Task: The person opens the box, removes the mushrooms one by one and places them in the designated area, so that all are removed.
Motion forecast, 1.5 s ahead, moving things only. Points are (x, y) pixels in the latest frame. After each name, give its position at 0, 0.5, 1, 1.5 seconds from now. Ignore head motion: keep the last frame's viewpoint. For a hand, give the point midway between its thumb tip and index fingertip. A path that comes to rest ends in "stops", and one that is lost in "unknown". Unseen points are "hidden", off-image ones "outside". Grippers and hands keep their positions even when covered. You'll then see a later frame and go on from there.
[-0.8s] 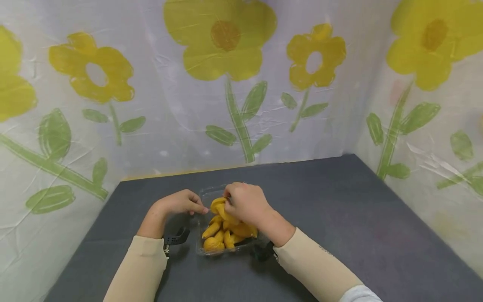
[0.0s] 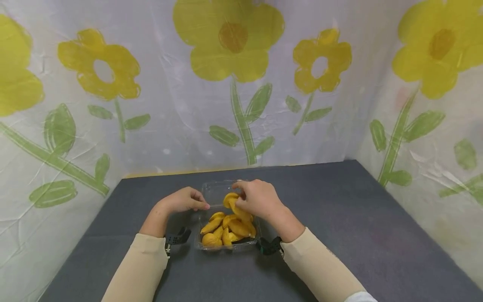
yellow mushroom: (237, 206) (247, 203) (252, 203) (263, 201)
right hand: (233, 193) (241, 192) (247, 192) (259, 192)

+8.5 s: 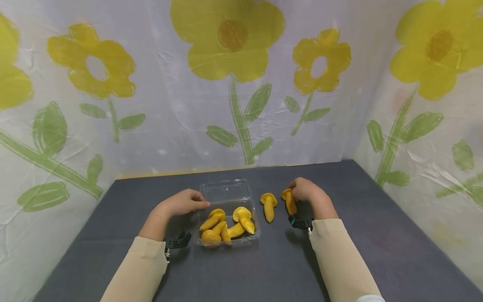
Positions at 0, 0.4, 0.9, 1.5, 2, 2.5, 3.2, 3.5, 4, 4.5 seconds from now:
yellow mushroom: (244, 219) (244, 219) (244, 219) (244, 219) (244, 220) (242, 215) (255, 204) (264, 202) (283, 192) (300, 192)
right hand: (287, 191) (270, 182) (241, 203) (240, 210) (241, 209) (242, 205) (257, 194) (265, 191) (285, 183) (301, 184)

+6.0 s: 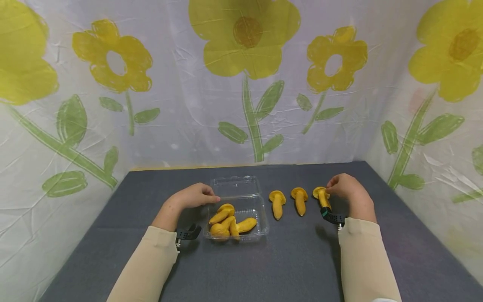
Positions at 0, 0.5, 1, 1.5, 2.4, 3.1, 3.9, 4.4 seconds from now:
yellow mushroom: (242, 226) (242, 226) (242, 226) (242, 226) (238, 227) (239, 218) (258, 201) (268, 208)
right hand: (322, 191) (304, 183) (273, 193) (250, 208) (231, 224) (232, 214) (251, 199) (264, 201)

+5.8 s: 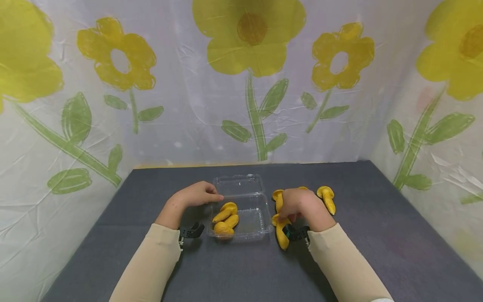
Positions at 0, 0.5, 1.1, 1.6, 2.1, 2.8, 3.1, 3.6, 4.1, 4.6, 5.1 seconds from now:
yellow mushroom: (225, 212) (225, 212) (225, 212) (225, 212) (224, 214) (233, 218) (238, 220) (243, 213) (251, 211) (259, 211) (272, 208)
right hand: (277, 220) (279, 213) (257, 202) (230, 210) (228, 212) (236, 209) (238, 210) (240, 207) (248, 203) (254, 202) (266, 199)

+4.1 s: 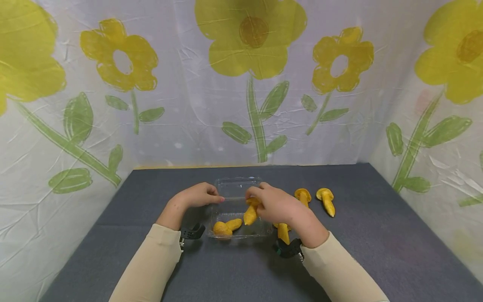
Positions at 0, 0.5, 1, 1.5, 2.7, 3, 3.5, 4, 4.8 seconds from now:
yellow mushroom: (251, 211) (260, 212) (272, 209) (282, 210) (304, 228) (304, 229) (306, 229) (307, 225) (307, 225)
right hand: (248, 204) (254, 203) (266, 200) (278, 198) (300, 215) (301, 215) (299, 213) (275, 201) (245, 207)

